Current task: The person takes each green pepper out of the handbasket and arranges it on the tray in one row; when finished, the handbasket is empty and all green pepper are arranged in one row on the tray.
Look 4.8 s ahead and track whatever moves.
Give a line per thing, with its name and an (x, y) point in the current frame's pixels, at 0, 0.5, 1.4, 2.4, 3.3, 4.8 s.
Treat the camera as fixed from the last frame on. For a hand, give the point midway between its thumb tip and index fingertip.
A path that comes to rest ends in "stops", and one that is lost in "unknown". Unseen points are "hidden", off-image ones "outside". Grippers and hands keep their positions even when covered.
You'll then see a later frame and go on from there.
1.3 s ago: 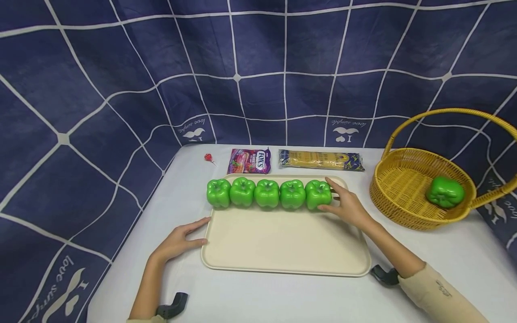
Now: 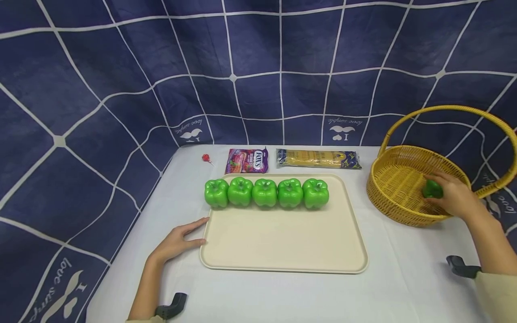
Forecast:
green bell pepper: (439, 189) (437, 187) (429, 184) (424, 185) (422, 186) (345, 193)
right hand: (429, 190) (432, 190) (426, 188) (423, 185) (421, 186) (347, 189)

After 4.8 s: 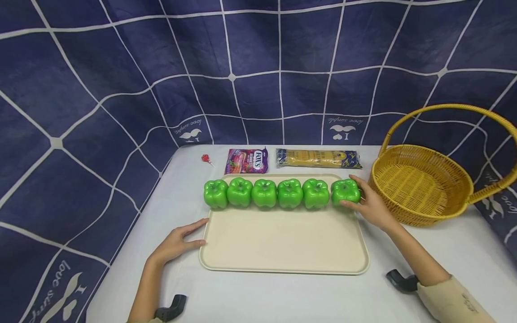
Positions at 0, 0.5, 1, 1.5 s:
right hand: (347, 189) (345, 189) (345, 189) (357, 182)

